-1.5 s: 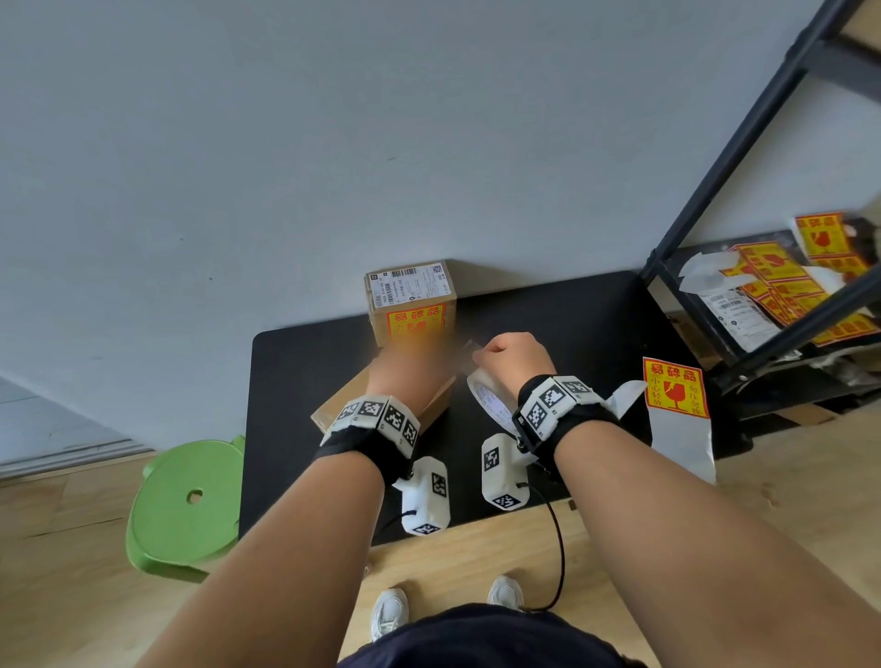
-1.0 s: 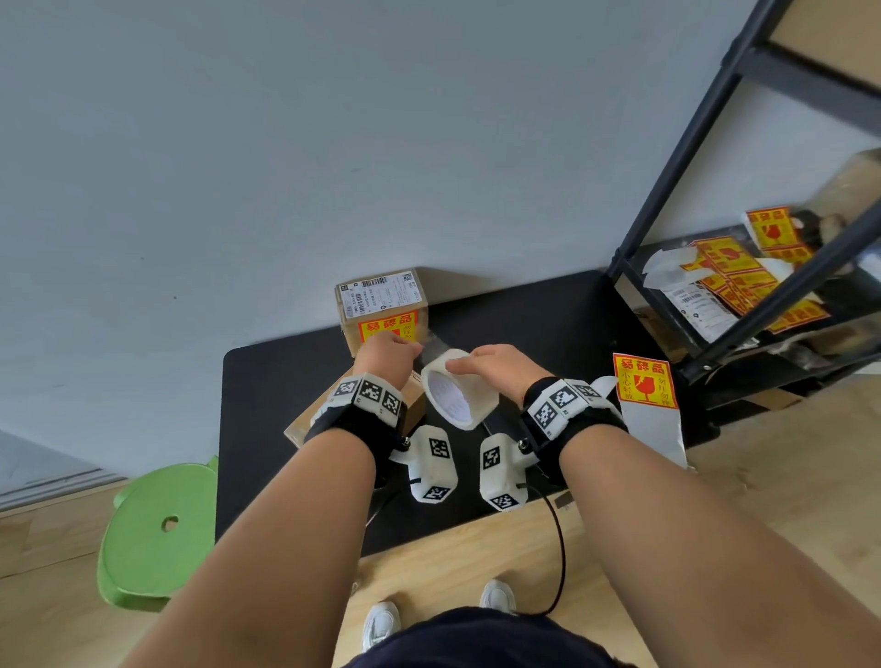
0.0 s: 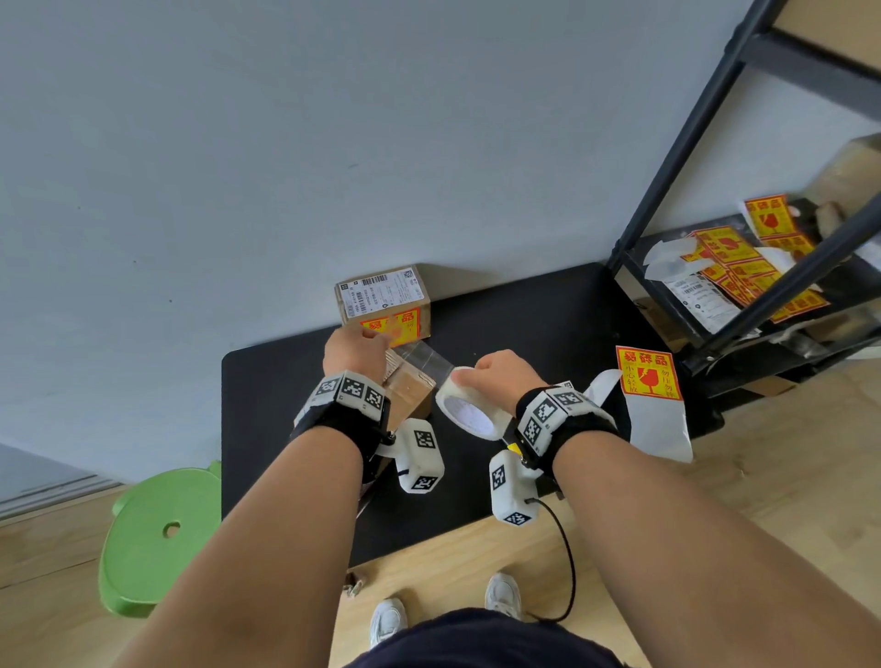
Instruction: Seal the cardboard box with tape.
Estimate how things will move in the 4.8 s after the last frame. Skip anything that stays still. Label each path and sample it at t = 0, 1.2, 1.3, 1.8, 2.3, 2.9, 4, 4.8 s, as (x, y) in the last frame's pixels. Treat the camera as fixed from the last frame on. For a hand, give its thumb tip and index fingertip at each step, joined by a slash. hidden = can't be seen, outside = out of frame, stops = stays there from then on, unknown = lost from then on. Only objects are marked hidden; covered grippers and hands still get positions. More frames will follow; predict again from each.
long brown cardboard box: (377, 405) (361, 393) (361, 392) (367, 396) (376, 396) (384, 396) (405, 406) (419, 412)
roll of clear tape: (472, 406) (447, 406) (447, 407) (450, 408) (458, 414) (443, 384) (452, 370) (452, 370)
yellow and black utility knife: (515, 449) (515, 449) (515, 449) (515, 449) (515, 449) (515, 449) (515, 449) (523, 369)
left hand: (382, 331)/(381, 342) (372, 346)/(358, 366) (366, 348)/(356, 369) (387, 354)/(375, 375) (387, 351)/(377, 367) (369, 358)/(364, 382) (422, 370)/(341, 357) (405, 373)/(393, 348)
right hand: (456, 374)/(480, 391) (438, 383)/(458, 396) (436, 383)/(457, 397) (440, 386)/(461, 397) (444, 397)/(461, 415) (428, 370)/(447, 369) (507, 403)/(505, 384) (505, 370)/(501, 365)

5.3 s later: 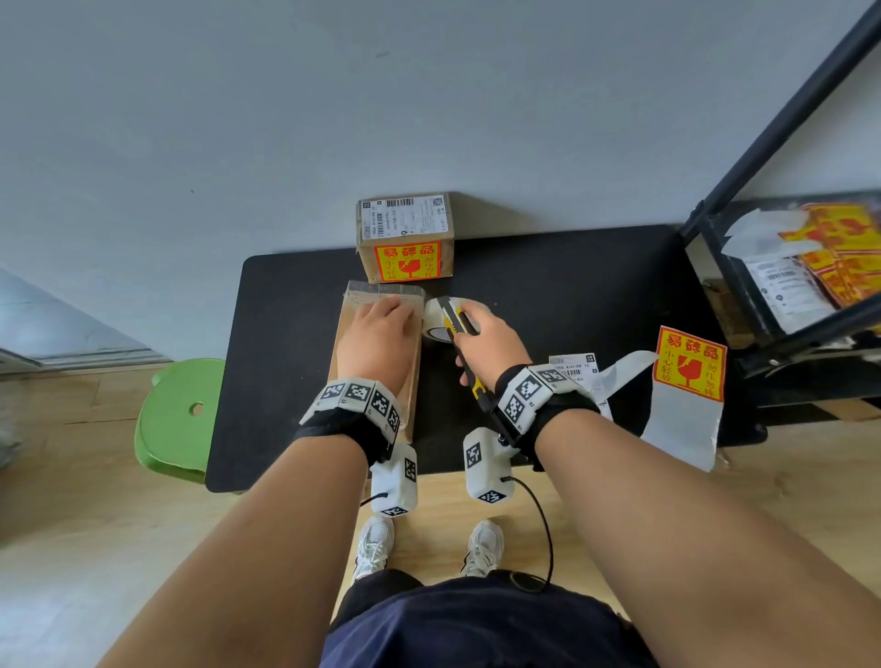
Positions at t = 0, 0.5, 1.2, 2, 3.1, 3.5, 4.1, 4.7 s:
roll of clear tape: (452, 318) (452, 318) (452, 318) (452, 318) (451, 321) (489, 316) (498, 331) (500, 331)
yellow and black utility knife: (465, 353) (460, 353) (462, 346) (518, 353) (496, 346) stops
left hand: (403, 317)/(413, 302) (403, 315)/(413, 302) (406, 312)/(413, 305) (418, 317)/(412, 309) (419, 306)/(352, 269) (422, 313)/(357, 271) (397, 290)/(346, 270) (349, 316)/(363, 315)
right hand: (462, 336)/(458, 300) (454, 340)/(457, 298) (459, 338)/(455, 300) (521, 367)/(520, 339) (444, 318)/(446, 318) (489, 322)/(487, 323) (482, 348)/(478, 333) (410, 314)/(410, 313)

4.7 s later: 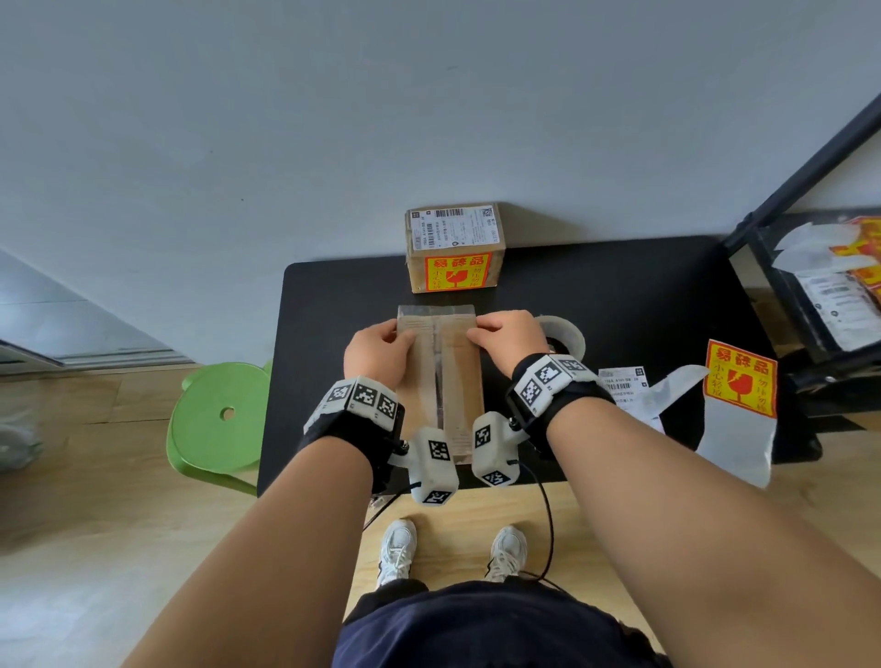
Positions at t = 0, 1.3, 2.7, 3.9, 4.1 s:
long brown cardboard box: (439, 377) (444, 382) (443, 362) (433, 343) (431, 336)
left hand: (408, 329)/(422, 328) (415, 331)/(436, 319) (398, 320)/(383, 320) (377, 330)/(358, 339) (380, 304)/(362, 324)
right hand: (470, 327)/(468, 326) (469, 327)/(447, 312) (469, 328)/(483, 321) (465, 329)/(491, 351) (450, 308)/(484, 323)

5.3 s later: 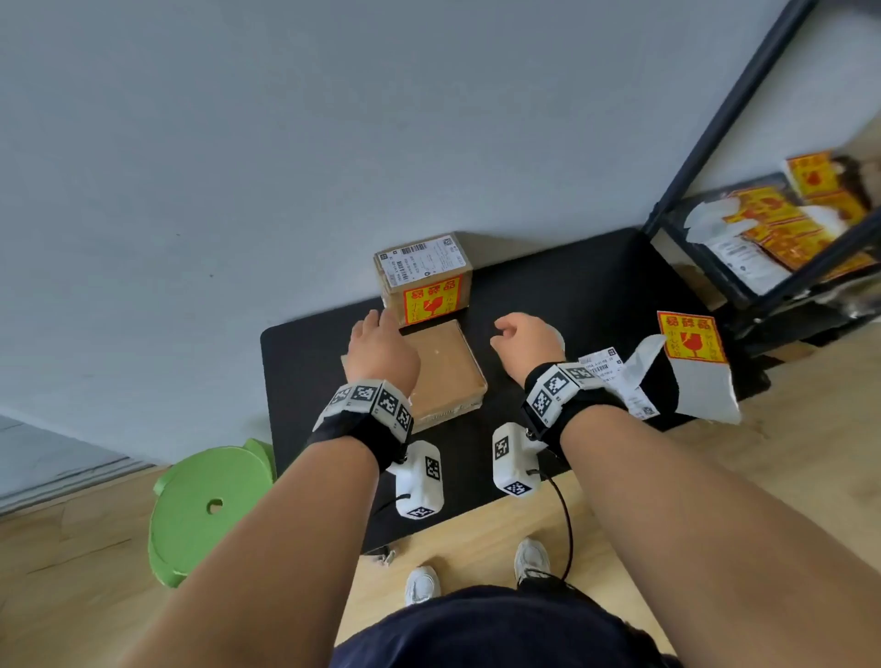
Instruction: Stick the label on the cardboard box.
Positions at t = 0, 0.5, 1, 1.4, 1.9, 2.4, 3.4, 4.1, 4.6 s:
yellow and red fragile sticker: (691, 337) (691, 337) (691, 337) (689, 337) (706, 326) (696, 310) (686, 303) (709, 278) (715, 299)
white backing paper: (702, 386) (702, 386) (702, 386) (696, 388) (700, 380) (683, 365) (668, 366) (634, 284) (608, 282)
left hand: (391, 345)/(383, 303) (593, 330)/(592, 294) (690, 368)/(698, 347) (681, 385)/(683, 363) (687, 354)/(673, 344) (687, 330)/(680, 331) (699, 320)/(691, 328) (630, 284)/(632, 286) (613, 260)/(614, 258)
right hand: (499, 333)/(498, 318) (679, 351)/(675, 337) (742, 365)/(738, 361) (725, 361)/(724, 351) (749, 350)/(734, 353) (738, 329)/(738, 310) (720, 321)/(710, 329) (762, 289)/(751, 286) (750, 287)/(742, 286)

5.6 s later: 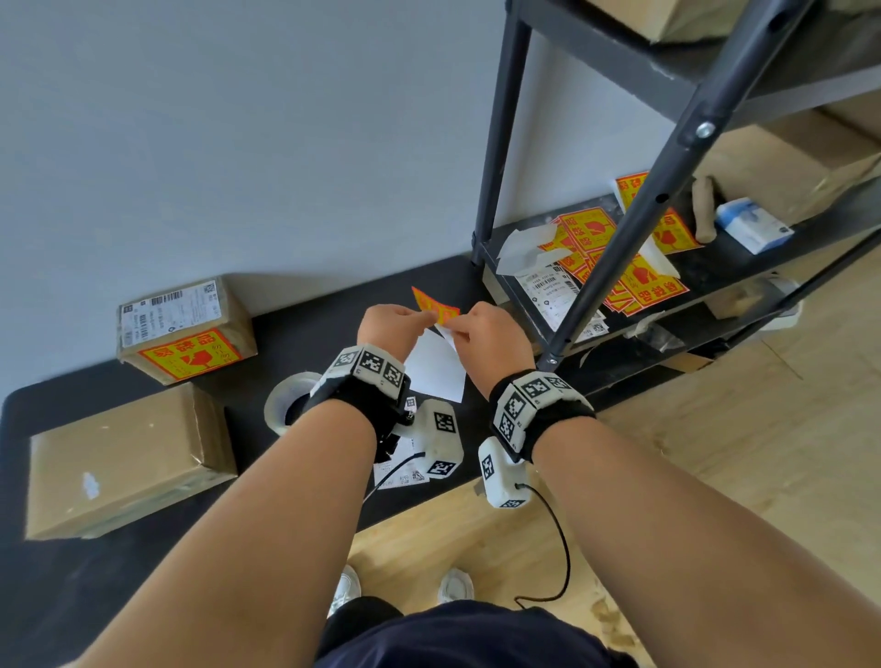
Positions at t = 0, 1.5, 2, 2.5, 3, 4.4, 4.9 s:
yellow and red fragile sticker: (436, 309) (98, 412) (96, 447) (101, 447) (95, 452) stops
left hand: (433, 312)/(429, 328) (59, 430)/(58, 457) (57, 463)/(55, 482) (69, 469)/(68, 488) (62, 470)/(48, 491) (84, 473)/(71, 429) (89, 480)/(70, 436)
right hand: (456, 325)/(440, 322) (144, 398)/(154, 413) (136, 424)/(150, 441) (139, 421)/(158, 430) (137, 424)/(155, 432) (115, 443)/(146, 390) (125, 468)/(141, 414)

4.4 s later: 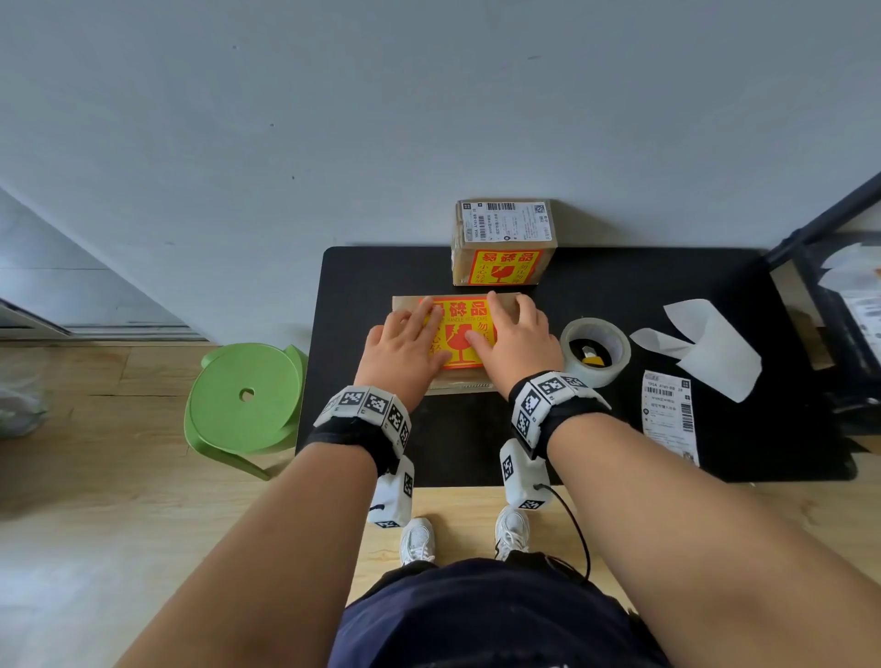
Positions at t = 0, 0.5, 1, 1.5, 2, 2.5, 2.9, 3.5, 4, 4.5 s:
long brown cardboard box: (458, 342) (458, 342) (458, 342) (458, 342) (452, 327) (439, 314) stops
yellow and red fragile sticker: (460, 331) (460, 331) (460, 331) (460, 331) (452, 331) (438, 351) (416, 349) (447, 351) stops
white shipping label: (669, 417) (669, 417) (669, 417) (669, 417) (669, 417) (669, 417) (669, 417) (669, 417) (670, 422) (698, 371)
left hand: (448, 346)/(435, 302) (451, 353)/(433, 308) (454, 353)/(440, 304) (459, 358)/(430, 293) (419, 331)/(387, 310) (382, 350)/(377, 313) (476, 317)/(478, 263) (635, 383)/(651, 365) (648, 398)/(653, 389) (682, 374)/(673, 365)
right hand: (471, 328)/(495, 289) (474, 353)/(489, 310) (487, 339)/(479, 303) (483, 330)/(507, 293) (488, 324)/(515, 313) (499, 347)/(501, 333) (570, 354)/(568, 325) (697, 405)/(688, 384) (698, 398)/(690, 384) (733, 340)/(738, 337)

